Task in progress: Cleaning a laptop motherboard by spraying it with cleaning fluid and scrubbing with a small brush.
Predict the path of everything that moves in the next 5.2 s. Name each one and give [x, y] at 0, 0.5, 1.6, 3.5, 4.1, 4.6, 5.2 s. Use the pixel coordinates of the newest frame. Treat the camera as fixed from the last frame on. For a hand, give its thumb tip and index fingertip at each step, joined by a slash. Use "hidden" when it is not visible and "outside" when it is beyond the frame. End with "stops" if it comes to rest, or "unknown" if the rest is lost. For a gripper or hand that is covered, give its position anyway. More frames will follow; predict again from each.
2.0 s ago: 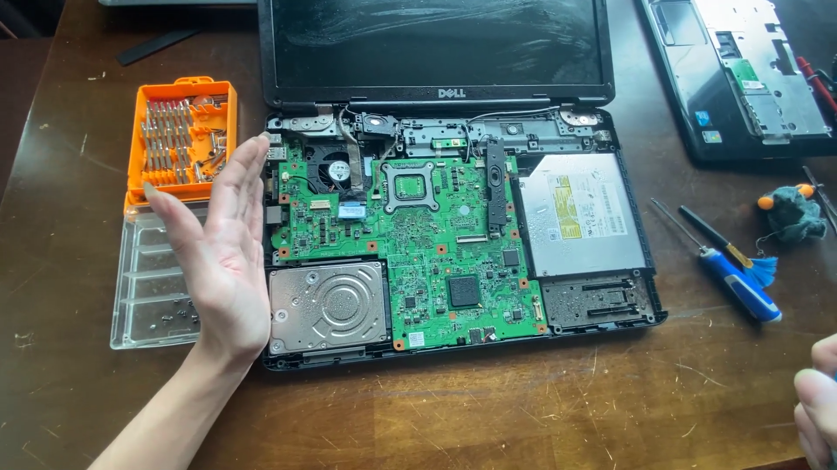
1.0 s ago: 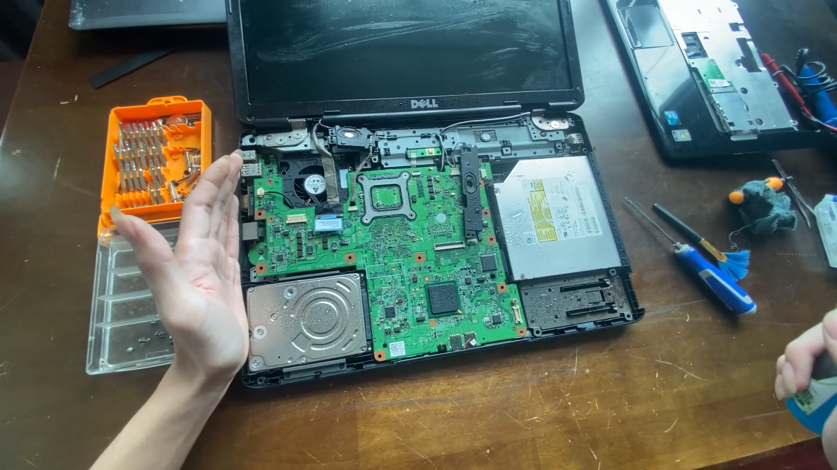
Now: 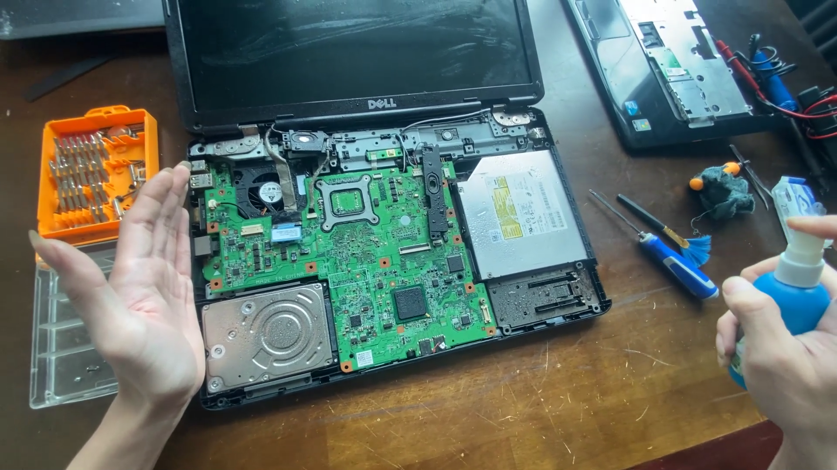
blue spray bottle: [789, 300] [742, 238] [613, 255] hidden [644, 110] [636, 122] [636, 122]
small blue-bristled brush: [664, 230] [664, 230] [664, 230] [664, 230] [664, 230] [664, 230] [645, 209]
left hand: [45, 259]/[173, 164] [27, 260]/[168, 166] [11, 265]/[159, 167] [213, 278]/[212, 238] unknown
right hand: [735, 269]/[764, 234] [684, 209]/[752, 150] [557, 252]/[599, 175] unknown

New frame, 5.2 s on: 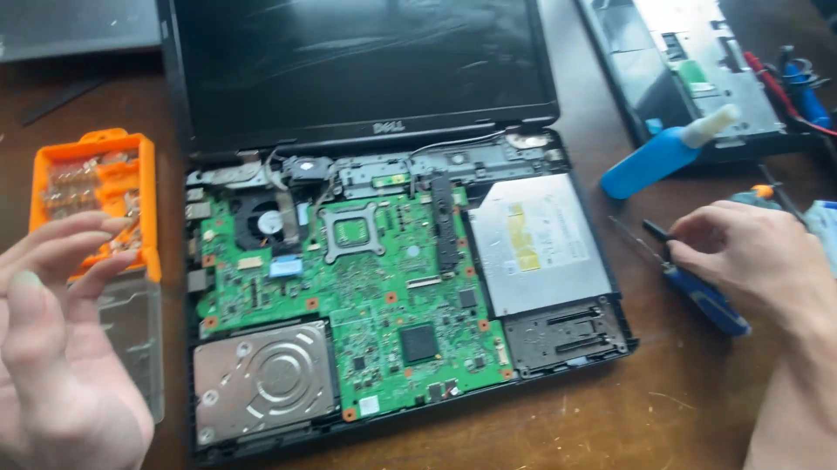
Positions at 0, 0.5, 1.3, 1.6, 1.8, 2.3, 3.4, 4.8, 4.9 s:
small blue-bristled brush: [670, 239] [727, 224] [514, 232] [525, 310] [548, 365] [544, 215] [593, 311] [565, 225] [538, 271]
left hand: [31, 286]/[97, 243] [112, 281]/[155, 277] [273, 312]/[240, 238] [275, 314]/[242, 239] [272, 313]/[240, 236] [264, 316]/[236, 237] stops
right hand: [672, 246]/[675, 241] [754, 207]/[754, 189] [525, 267]/[527, 257] [572, 358]/[555, 345] [601, 414]/[581, 397] [553, 234]/[550, 235] [617, 351]/[611, 340] [565, 238]/[564, 235] [551, 290]/[538, 291]

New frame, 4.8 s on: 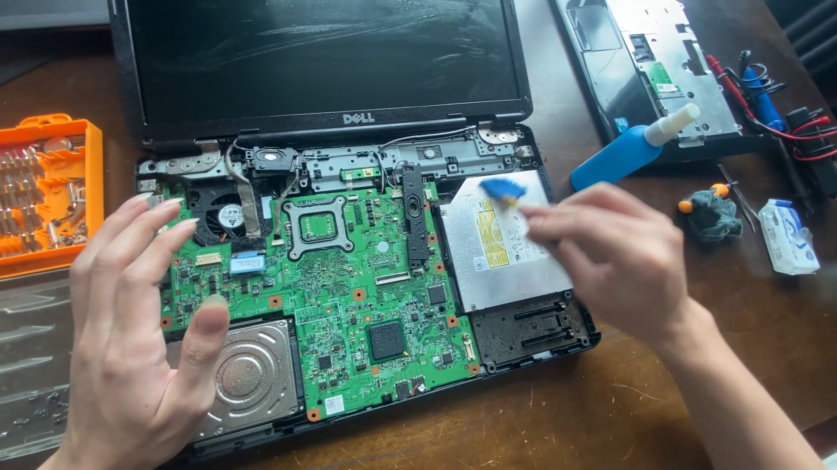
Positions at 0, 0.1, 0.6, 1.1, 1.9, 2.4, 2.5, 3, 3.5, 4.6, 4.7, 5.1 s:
small blue-bristled brush: [531, 218] [504, 264] [542, 308] [583, 314] [551, 330] [568, 267] [524, 308] [510, 317] [508, 262] [514, 189] [493, 245] [507, 234]
right hand: [532, 231]/[530, 228] [517, 283]/[504, 285] [554, 338]/[551, 327] [614, 331]/[630, 321] [590, 366]/[596, 349] [581, 294]/[588, 290] [549, 340]/[541, 320] [541, 303]/[524, 299] [533, 245]/[520, 237] [534, 197]/[520, 190] [519, 243]/[499, 237] [522, 245]/[508, 242]

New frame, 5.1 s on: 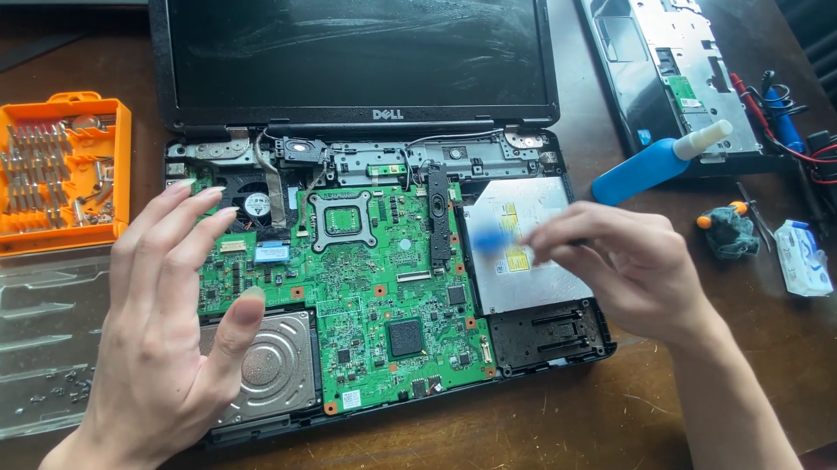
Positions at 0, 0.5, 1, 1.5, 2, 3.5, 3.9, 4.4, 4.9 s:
small blue-bristled brush: [535, 240] [585, 299] [602, 247] [614, 184] [394, 340] [279, 361] [270, 336] [184, 418] [206, 358]
left hand: [256, 302]/[230, 211] [256, 302]/[230, 213] [255, 304]/[230, 212] [235, 312]/[232, 213] outside/[169, 206] outside/[125, 204] outside/[127, 203] outside/[129, 204] outside/[126, 201]
right hand: [550, 252]/[536, 248] [597, 262]/[580, 283] [626, 224]/[610, 231] [634, 182]/[619, 176] [464, 329]/[436, 322] [293, 347]/[276, 347] [274, 321]/[262, 329] [202, 406]/[212, 407] [202, 333]/[207, 345]

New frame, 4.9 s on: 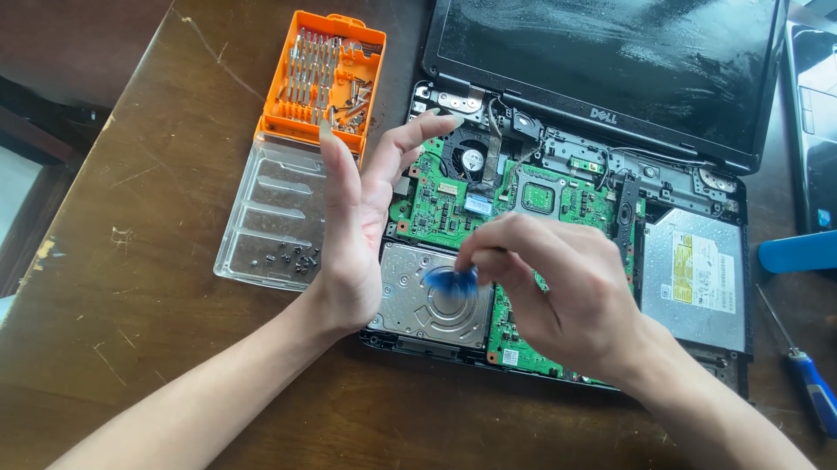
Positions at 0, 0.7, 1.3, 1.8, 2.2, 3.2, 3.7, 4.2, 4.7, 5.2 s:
small blue-bristled brush: [472, 272] [443, 283] [432, 343] [445, 351] [432, 345] [417, 314] [469, 275] [478, 313] [612, 223] [605, 207]
left hand: [325, 160]/[460, 121] [316, 153]/[458, 120] [317, 151]/[457, 119] [322, 153]/[457, 123] [323, 155]/[460, 121] [305, 155]/[454, 123] [308, 155]/[453, 120] [315, 156]/[456, 125] [341, 167]/[471, 132] [368, 173]/[472, 139]
right hand: [483, 249]/[469, 261] [462, 275]/[438, 277] [446, 375]/[442, 351] [458, 386]/[455, 373] [453, 375]/[449, 370] [456, 358]/[428, 344] [518, 267]/[498, 282] [505, 272]/[478, 293] [651, 217]/[617, 216] [634, 194]/[605, 193]

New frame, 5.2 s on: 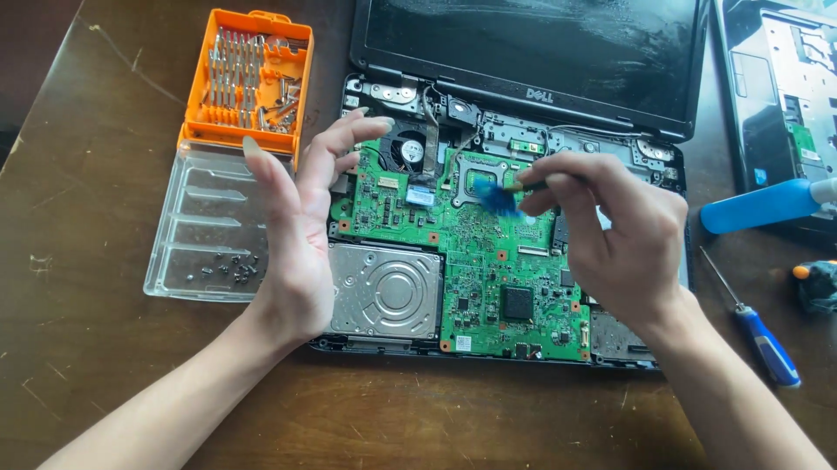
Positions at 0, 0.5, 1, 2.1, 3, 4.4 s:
small blue-bristled brush: [534, 187] [568, 229] [585, 315] [649, 219] [575, 280] [612, 250]
long black laptop speaker module: [561, 226] [561, 226] [561, 226] [587, 219] [558, 247] [573, 229]
left hand: [257, 174]/[391, 129] [270, 170]/[396, 129] [277, 170]/[397, 129] [293, 163]/[397, 130] [379, 179]/[413, 148] [570, 353]/[554, 267]
right hand: [559, 171]/[533, 173] [604, 246]/[574, 252] [647, 330]/[602, 339] [707, 240]/[664, 239] [577, 351]/[567, 322] [654, 265]/[609, 273]

